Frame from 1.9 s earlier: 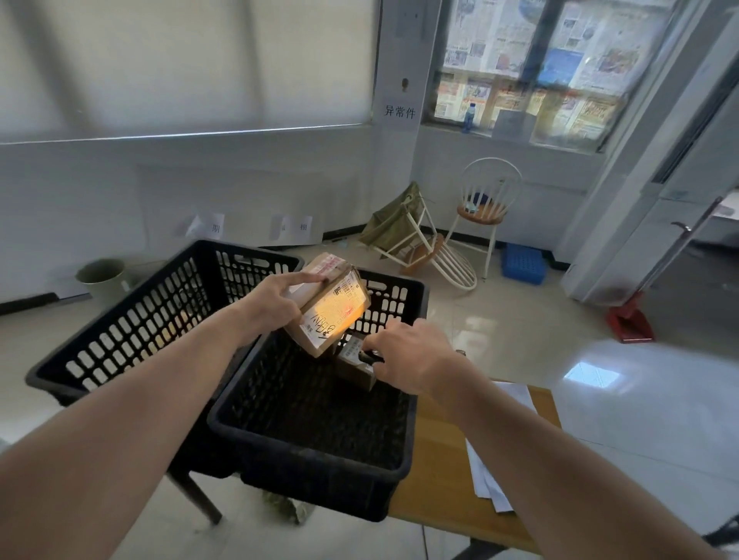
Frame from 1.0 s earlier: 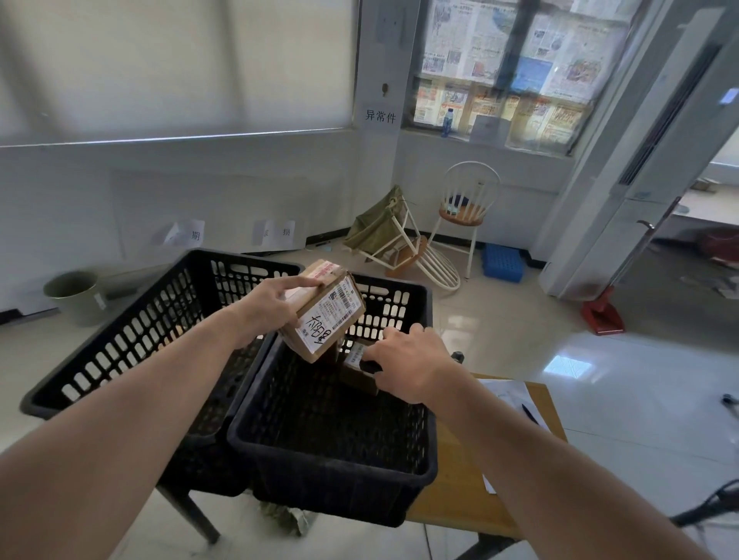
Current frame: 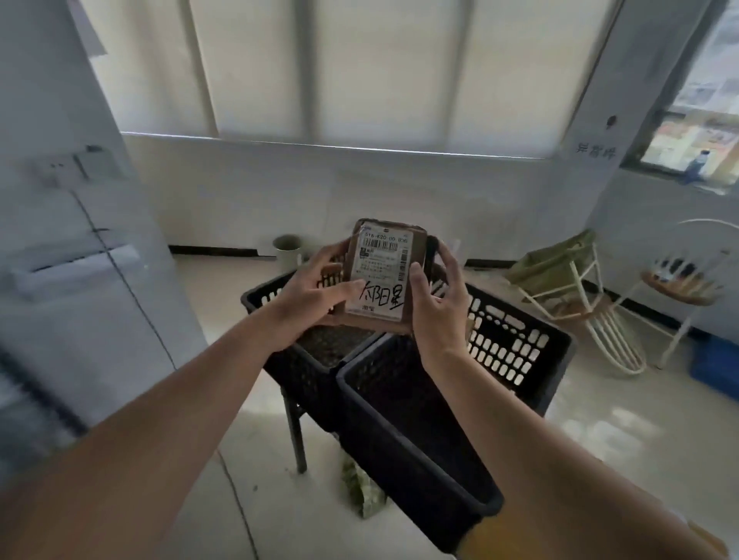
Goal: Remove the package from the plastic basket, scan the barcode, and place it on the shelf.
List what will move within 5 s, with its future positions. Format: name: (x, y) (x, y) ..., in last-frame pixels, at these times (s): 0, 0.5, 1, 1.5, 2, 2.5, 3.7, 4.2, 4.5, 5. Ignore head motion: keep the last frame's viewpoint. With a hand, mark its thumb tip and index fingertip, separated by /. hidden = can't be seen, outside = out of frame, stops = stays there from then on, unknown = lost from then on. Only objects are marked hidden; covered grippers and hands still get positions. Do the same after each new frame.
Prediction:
cardboard box with handwritten Chinese label and pink tape: (380, 275) (143, 348) outside hidden outside outside outside outside outside hidden
black handheld barcode scanner: (430, 256) (212, 297) outside hidden outside outside outside outside outside outside
left hand: (363, 286)/(359, 243) (120, 363)/(80, 301) outside unknown
right hand: (416, 264)/(438, 242) (195, 317)/(215, 274) outside unknown

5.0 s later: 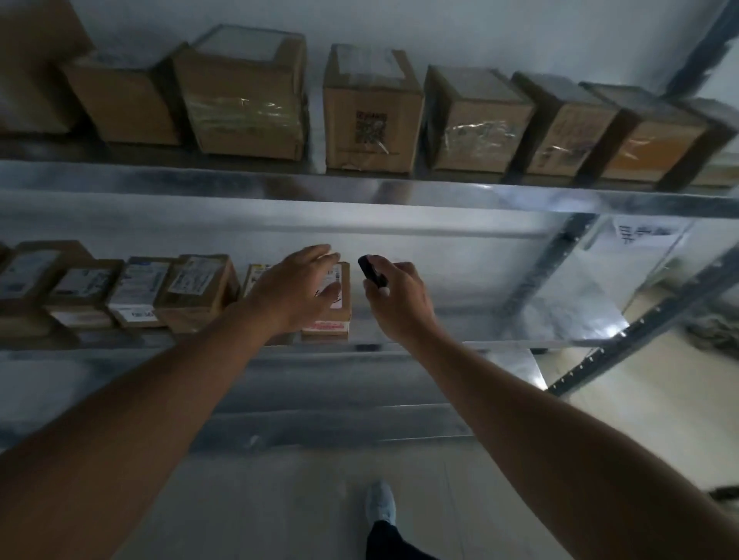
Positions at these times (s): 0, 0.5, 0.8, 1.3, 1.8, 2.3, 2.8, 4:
black handheld barcode scanner: (372, 271) (529, 347) outside hidden hidden outside outside outside
left hand: (339, 284)/(335, 251) (456, 357)/(465, 286) outside unknown
right hand: (368, 277)/(369, 252) (521, 362)/(534, 310) outside unknown

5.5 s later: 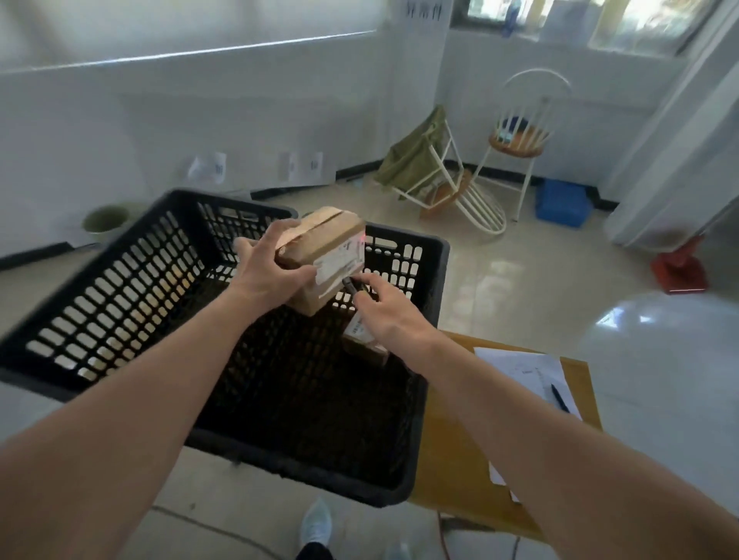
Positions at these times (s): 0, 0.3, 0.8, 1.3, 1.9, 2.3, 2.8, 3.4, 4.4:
cardboard box with torn white label: (322, 259) (318, 247) (293, 250) (197, 227) (52, 245) outside hidden hidden hidden
black handheld barcode scanner: (352, 289) (356, 291) (325, 295) (291, 229) (169, 216) outside hidden hidden hidden
left hand: (315, 268)/(301, 228) (297, 272)/(287, 218) (265, 290)/(263, 222) (151, 273)/(161, 224) (13, 249)/(3, 238) outside unknown
right hand: (356, 287)/(350, 271) (363, 294)/(353, 272) (332, 297)/(323, 271) (275, 226)/(301, 190) (127, 221)/(169, 164) outside unknown

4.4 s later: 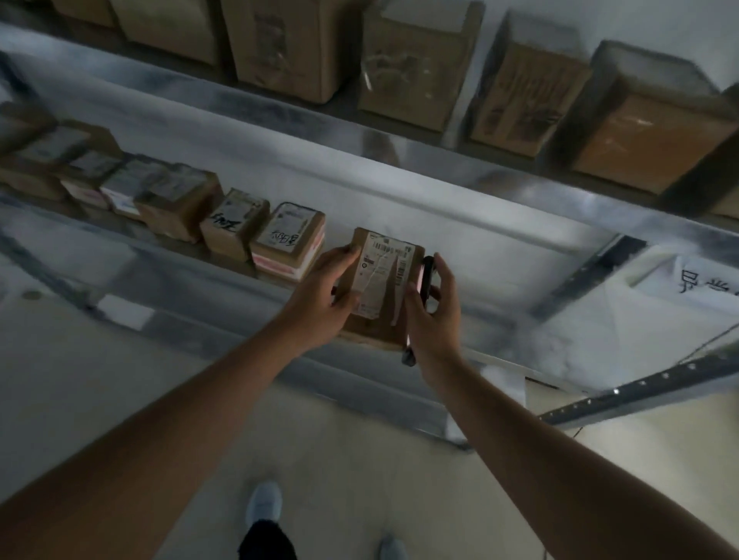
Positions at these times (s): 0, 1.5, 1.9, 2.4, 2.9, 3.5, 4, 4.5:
cardboard box with torn white label: (380, 286) (351, 243) (353, 241) (313, 251) (313, 251) hidden hidden hidden
black handheld barcode scanner: (425, 286) (389, 253) (396, 241) (394, 255) (488, 421) hidden hidden hidden
left hand: (357, 294)/(354, 245) (341, 249)/(347, 225) (349, 234)/(354, 220) (358, 247)/(371, 215) (412, 370)/(450, 319) unknown
right hand: (414, 284)/(438, 256) (379, 248)/(399, 232) (393, 237)/(402, 228) (387, 259)/(401, 233) (467, 426)/(507, 383) unknown

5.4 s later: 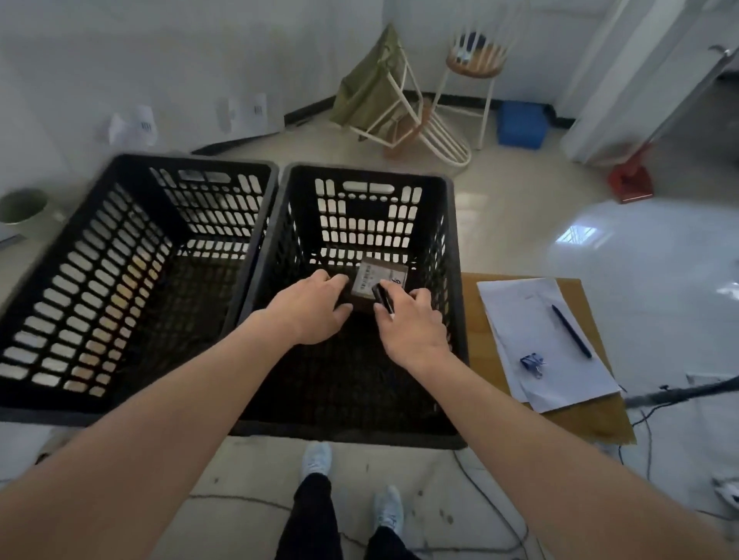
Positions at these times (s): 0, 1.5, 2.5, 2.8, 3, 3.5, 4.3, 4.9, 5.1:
small cardboard box marked 0056: (376, 284) (375, 284) (358, 252) (349, 211) (341, 207) (295, 206) (235, 229) (222, 239) (220, 241)
black handheld barcode scanner: (383, 298) (399, 279) (401, 246) (387, 236) (386, 242) (341, 263) (299, 305) (277, 317) (273, 319)
left hand: (352, 304)/(345, 273) (370, 291)/(363, 278) (354, 243)/(339, 218) (340, 215)/(308, 188) (324, 205)/(304, 174) (276, 184)/(271, 151) (224, 206)/(214, 170) (216, 220)/(196, 173) (211, 222)/(192, 174)
right hand: (377, 301)/(385, 277) (390, 276)/(405, 264) (396, 249)/(394, 231) (387, 244)/(379, 206) (384, 257)/(371, 207) (341, 277)/(314, 218) (290, 325)/(275, 268) (268, 341)/(257, 280) (265, 341)/(253, 279)

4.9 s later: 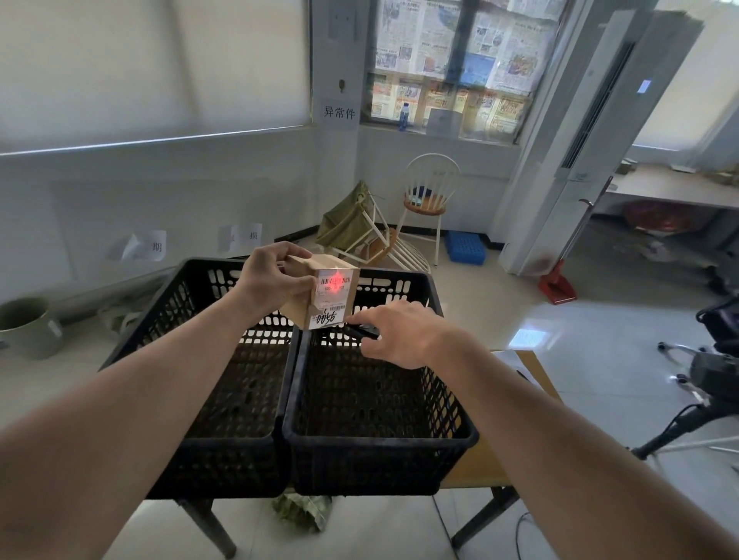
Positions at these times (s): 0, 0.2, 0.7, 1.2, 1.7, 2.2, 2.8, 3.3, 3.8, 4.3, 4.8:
small cardboard box marked 0056: (322, 292) (319, 294) (313, 297) (310, 298) (310, 295) (268, 285) outside hidden hidden hidden hidden
black handheld barcode scanner: (361, 330) (359, 332) (354, 338) (351, 346) (355, 295) (310, 243) outside hidden hidden hidden hidden
left hand: (319, 282)/(311, 257) (316, 283)/(307, 258) (309, 283)/(301, 263) (305, 282)/(297, 262) (293, 269)/(287, 255) (216, 267)/(212, 268) unknown
right hand: (360, 340)/(346, 312) (358, 341)/(344, 312) (352, 347)/(339, 318) (350, 357)/(339, 332) (350, 302)/(341, 274) (311, 259)/(307, 225) outside unknown

